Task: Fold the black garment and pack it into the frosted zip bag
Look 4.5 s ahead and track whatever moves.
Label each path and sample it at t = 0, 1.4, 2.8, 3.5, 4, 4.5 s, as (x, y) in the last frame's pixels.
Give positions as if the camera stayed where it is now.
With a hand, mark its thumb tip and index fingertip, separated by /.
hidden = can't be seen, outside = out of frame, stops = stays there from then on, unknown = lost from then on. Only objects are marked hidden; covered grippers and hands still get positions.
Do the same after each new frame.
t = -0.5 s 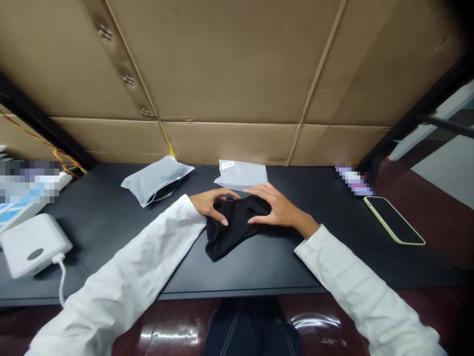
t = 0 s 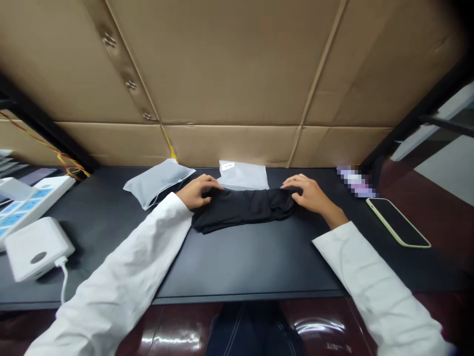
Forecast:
black garment: (246, 208) (248, 226) (262, 222) (257, 223) (257, 223) (264, 223)
left hand: (212, 198)/(222, 190) (209, 187)/(210, 187) (247, 248)/(245, 246) (241, 221)/(239, 204) (237, 221)/(241, 203) (227, 242)/(245, 221)
right hand: (295, 194)/(282, 190) (285, 195)/(283, 194) (296, 195)/(289, 187) (291, 189)/(299, 183) (287, 201)/(292, 175) (278, 202)/(285, 172)

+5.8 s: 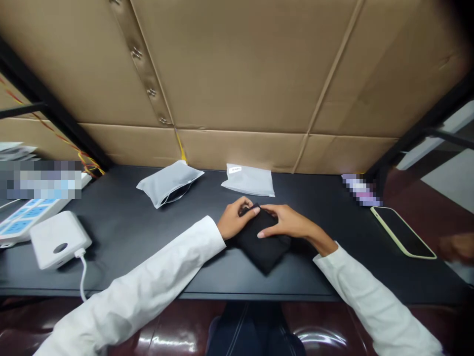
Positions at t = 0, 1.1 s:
black garment: (263, 242) (247, 225)
frosted zip bag with white label: (249, 180) (263, 195)
left hand: (256, 208)/(251, 208) (247, 207)/(255, 199)
right hand: (264, 231)/(258, 213) (259, 229)/(242, 218)

